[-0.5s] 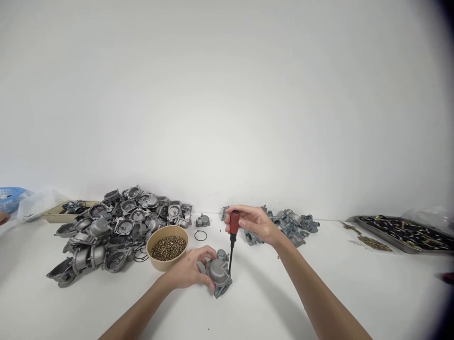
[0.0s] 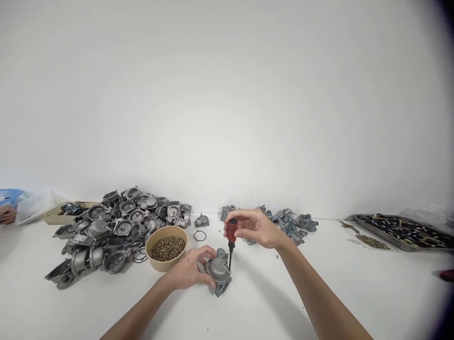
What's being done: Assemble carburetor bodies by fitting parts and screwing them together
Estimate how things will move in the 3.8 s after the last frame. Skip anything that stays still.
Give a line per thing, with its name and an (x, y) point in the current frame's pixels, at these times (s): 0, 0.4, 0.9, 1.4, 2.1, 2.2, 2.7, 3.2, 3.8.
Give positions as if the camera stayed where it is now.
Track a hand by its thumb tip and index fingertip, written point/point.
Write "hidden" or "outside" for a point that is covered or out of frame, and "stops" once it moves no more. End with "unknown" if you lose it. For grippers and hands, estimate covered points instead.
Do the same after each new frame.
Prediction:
red-handled screwdriver: (231, 243) (232, 239) (234, 237) (235, 238) (231, 234) (231, 233) (234, 233) stops
left hand: (217, 290)/(216, 259) (217, 290)/(216, 259) (218, 291)/(215, 260) (217, 291)/(215, 260) (217, 279)/(213, 257) (216, 278)/(213, 258) stops
right hand: (235, 232)/(227, 224) (233, 228)/(228, 218) (232, 228)/(233, 219) (240, 225)/(231, 225) (227, 217)/(227, 219) (228, 216)/(227, 218) (231, 212)/(231, 214) (232, 214)/(233, 217) (238, 218)/(233, 213)

